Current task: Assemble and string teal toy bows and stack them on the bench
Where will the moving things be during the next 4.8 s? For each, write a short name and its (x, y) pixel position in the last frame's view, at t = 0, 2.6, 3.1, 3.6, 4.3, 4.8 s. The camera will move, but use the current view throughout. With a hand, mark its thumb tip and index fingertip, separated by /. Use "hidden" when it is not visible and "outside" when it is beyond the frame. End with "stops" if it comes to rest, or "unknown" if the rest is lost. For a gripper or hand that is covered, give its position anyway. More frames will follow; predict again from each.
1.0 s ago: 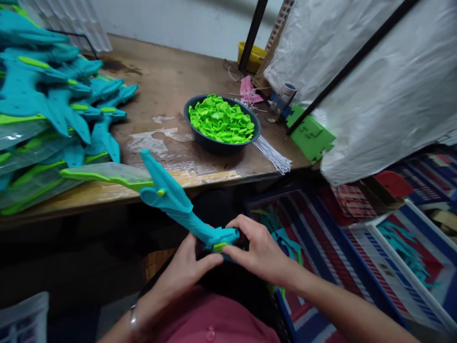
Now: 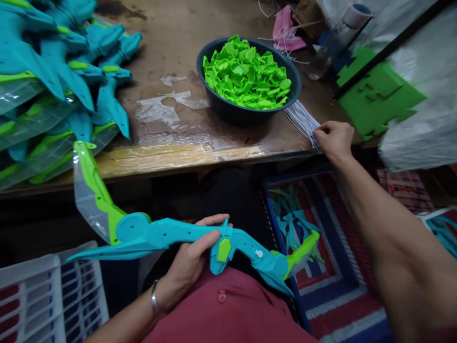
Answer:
teal and green toy bow: (221, 243) hidden hidden (158, 231) (212, 232) (281, 281)
white bow string: (314, 136) (297, 192) (290, 189) (287, 188) (284, 200) (198, 172)
right hand: (315, 131)/(314, 132) (308, 195)/(301, 196) (298, 191)/(293, 193) (283, 187)/(281, 182) (291, 199)/(283, 203) (197, 177)/(208, 183)

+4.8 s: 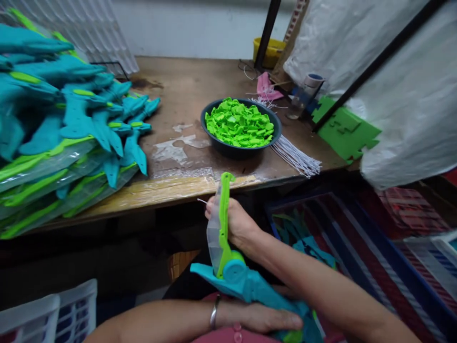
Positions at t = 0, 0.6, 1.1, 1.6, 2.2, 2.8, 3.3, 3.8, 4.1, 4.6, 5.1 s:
teal and green toy bow: (289, 313) (243, 297) (226, 306) (209, 313) (186, 307) (193, 299) (191, 304) (200, 297) (204, 294) (217, 289) (236, 289)
white bow string: (203, 201) (281, 266) (267, 256) (270, 271) (150, 242) (156, 232) (155, 236) (160, 222) (164, 220) (172, 205) (192, 208)
left hand: (308, 324)/(326, 322) (183, 226)/(189, 234) (137, 223)/(145, 219) (129, 235)/(142, 225) (116, 239)/(145, 246) (125, 234)/(153, 241) (122, 232)/(153, 241) (149, 214)/(160, 217) (157, 209)/(165, 212) (172, 206)/(180, 207) (191, 210)/(194, 214)
right hand: (202, 205)/(211, 210) (197, 231)/(203, 239) (192, 242)/(187, 250) (181, 254)/(177, 269) (162, 231)/(155, 251) (166, 224)/(161, 243) (164, 228)/(159, 248) (173, 219)/(160, 225) (175, 223)/(161, 231) (174, 211)/(170, 217) (201, 197)/(194, 204)

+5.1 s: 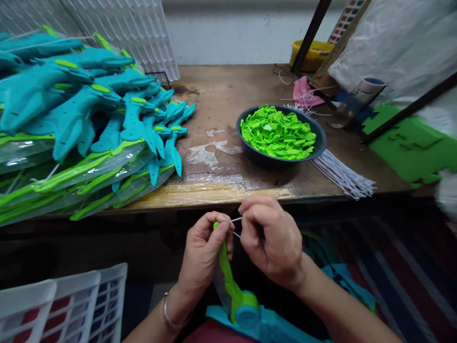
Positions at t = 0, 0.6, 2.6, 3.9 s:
teal and green toy bow: (280, 329) outside outside outside
white bow string: (236, 226) (374, 328) (311, 224) (199, 257)
left hand: (228, 223)/(228, 227) (233, 233)/(233, 235) (206, 234)/(205, 230) (174, 242)/(190, 251)
right hand: (245, 214)/(239, 222) (233, 234)/(232, 239) (324, 258)/(309, 249) (212, 246)/(205, 267)

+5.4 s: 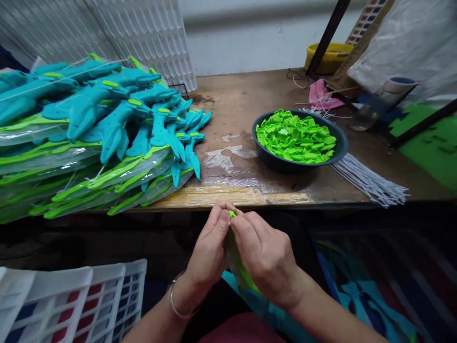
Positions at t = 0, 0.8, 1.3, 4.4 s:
teal and green toy bow: (278, 319) (286, 293) (285, 287) outside
white bow string: (233, 218) (279, 248) (284, 252) outside
left hand: (233, 210)/(234, 210) (258, 211)/(253, 216) (258, 210)/(257, 216) (268, 233)/(261, 244)
right hand: (235, 227)/(229, 220) (282, 186)/(273, 191) (260, 211)/(260, 217) (278, 245)/(280, 227)

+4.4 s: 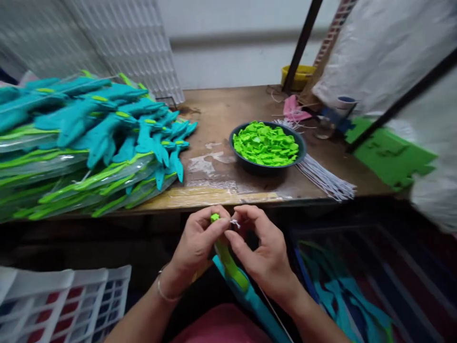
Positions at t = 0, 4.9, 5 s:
teal and green toy bow: hidden (187, 201) (204, 213)
left hand: (227, 219)/(223, 229) (228, 197)/(244, 179) (248, 216)/(265, 200)
right hand: (233, 228)/(234, 213) (343, 279)/(334, 283) (306, 246)/(298, 245)

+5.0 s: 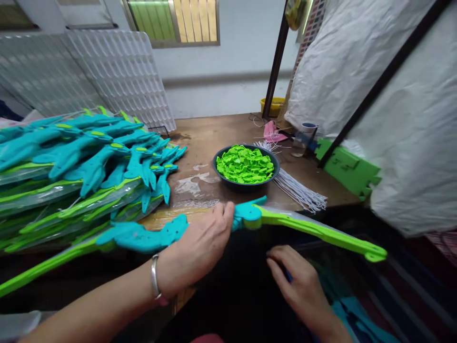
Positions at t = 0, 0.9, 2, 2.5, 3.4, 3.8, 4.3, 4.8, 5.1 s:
teal and green toy bow: (179, 232) (186, 281) (231, 273) (232, 262) (234, 260) (231, 257) (229, 251) (229, 258) (228, 257)
small green plastic cap: hidden hidden (234, 295) (242, 259) (239, 265) (236, 266) (236, 257) (234, 266) (233, 266)
left hand: (219, 231)/(236, 215) (230, 247)/(226, 253) (274, 272)/(271, 265) (262, 239)/(262, 234) (232, 262)/(236, 242) (234, 261)/(232, 245) (233, 256)/(231, 241) (230, 266)/(231, 246) (224, 267)/(231, 244)
right hand: (275, 257)/(269, 257) (240, 183)/(241, 177) (245, 294)/(236, 290) (243, 263)/(239, 259) (239, 274)/(239, 266) (239, 273)/(235, 266) (236, 261)/(238, 262) (236, 272)/(233, 262) (237, 272)/(233, 261)

